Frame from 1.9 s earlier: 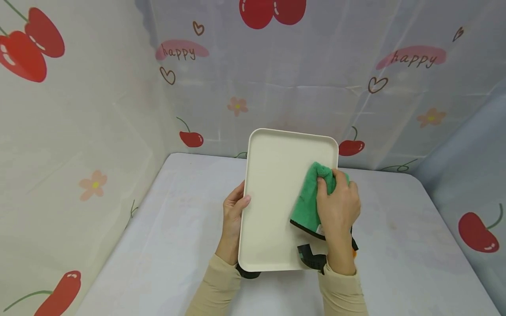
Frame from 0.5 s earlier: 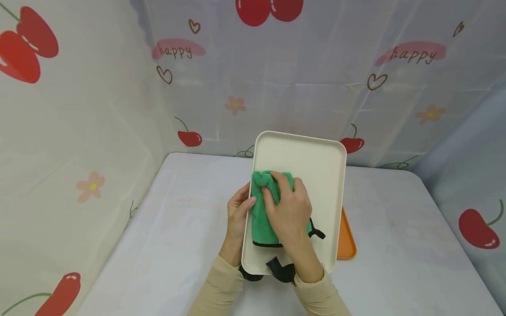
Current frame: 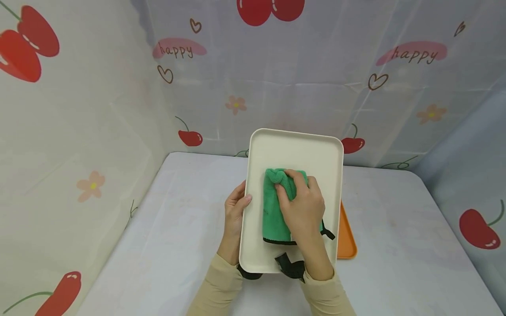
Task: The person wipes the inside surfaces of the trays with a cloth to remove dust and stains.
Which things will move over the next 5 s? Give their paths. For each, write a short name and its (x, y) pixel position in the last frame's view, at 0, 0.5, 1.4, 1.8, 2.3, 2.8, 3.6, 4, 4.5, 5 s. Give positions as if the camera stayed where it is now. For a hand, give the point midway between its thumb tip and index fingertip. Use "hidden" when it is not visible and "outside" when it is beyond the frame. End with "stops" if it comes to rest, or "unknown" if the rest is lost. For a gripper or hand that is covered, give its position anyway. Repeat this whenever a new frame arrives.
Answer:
green cloth with black trim: (289, 206) (316, 203) (314, 202) (295, 207) (275, 212) (275, 212) (312, 216) (324, 216) (322, 216) (297, 217)
right hand: (284, 178) (320, 174) (319, 175) (291, 177) (269, 183) (269, 183) (313, 187) (331, 188) (329, 188) (297, 188)

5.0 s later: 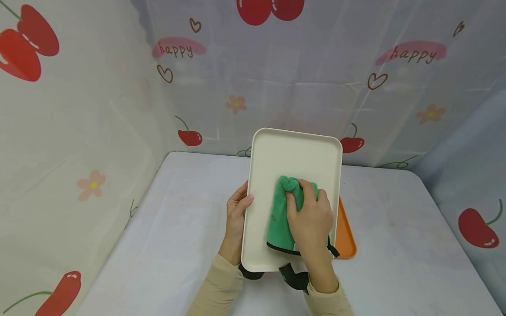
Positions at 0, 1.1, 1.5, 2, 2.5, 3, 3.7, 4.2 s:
green cloth with black trim: (296, 216) (277, 221) (291, 222) (321, 222) (322, 223) (305, 224) (276, 226) (277, 226)
right hand: (297, 187) (269, 193) (286, 193) (324, 193) (328, 195) (308, 195) (268, 196) (267, 196)

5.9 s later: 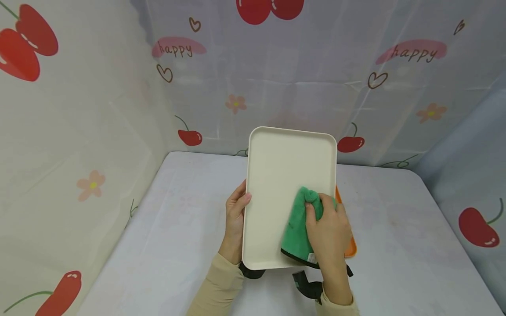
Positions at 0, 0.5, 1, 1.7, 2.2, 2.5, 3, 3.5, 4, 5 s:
green cloth with black trim: (311, 227) (283, 230) (272, 231) (284, 233) (319, 233) (326, 235) (320, 233) (295, 235) (273, 242) (296, 239)
right hand: (316, 200) (277, 200) (263, 201) (278, 203) (321, 205) (329, 206) (325, 206) (294, 206) (264, 211) (289, 210)

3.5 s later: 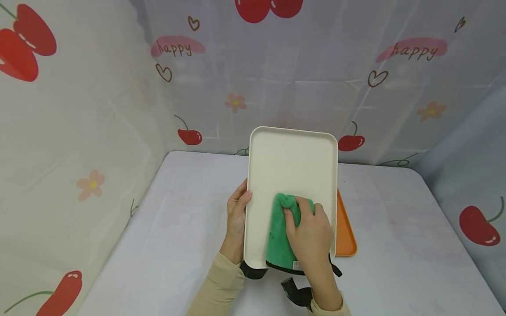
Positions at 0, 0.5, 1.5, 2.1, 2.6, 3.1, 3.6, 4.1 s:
green cloth with black trim: (295, 234) (273, 241) (296, 239) (322, 238) (318, 239) (290, 241) (270, 246) (270, 248)
right hand: (293, 205) (264, 211) (289, 209) (323, 208) (321, 210) (286, 212) (260, 217) (260, 219)

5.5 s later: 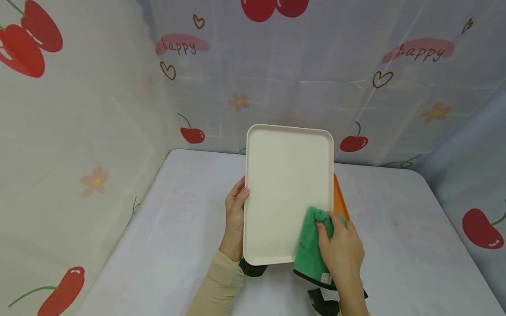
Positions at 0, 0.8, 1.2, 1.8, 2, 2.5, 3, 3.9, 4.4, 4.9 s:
green cloth with black trim: (325, 248) (299, 252) (274, 257) (275, 258) (279, 259) (303, 258) (329, 256) (306, 260) (281, 265) (272, 270)
right hand: (324, 218) (295, 221) (265, 226) (263, 228) (267, 229) (293, 228) (324, 226) (304, 229) (272, 234) (259, 240)

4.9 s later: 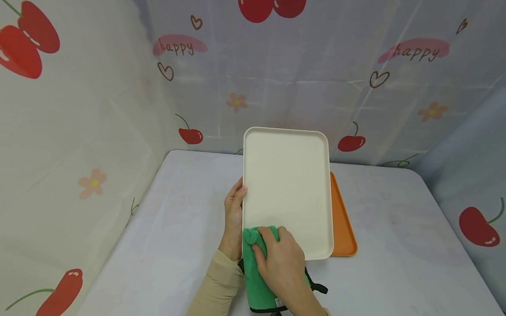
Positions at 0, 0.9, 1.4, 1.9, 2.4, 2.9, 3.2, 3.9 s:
cream rectangular tray: (288, 194) (291, 195) (289, 195) (287, 195) (263, 193) (232, 199) (233, 205) (234, 208)
green cloth with black trim: (270, 269) (282, 273) (322, 273) (346, 270) (388, 250) (406, 243) (401, 245) (390, 247)
left hand: (248, 181) (250, 182) (248, 180) (248, 179) (226, 177) (203, 182) (205, 187) (208, 196)
right hand: (258, 239) (269, 244) (309, 244) (332, 239) (379, 220) (405, 215) (400, 219) (388, 224)

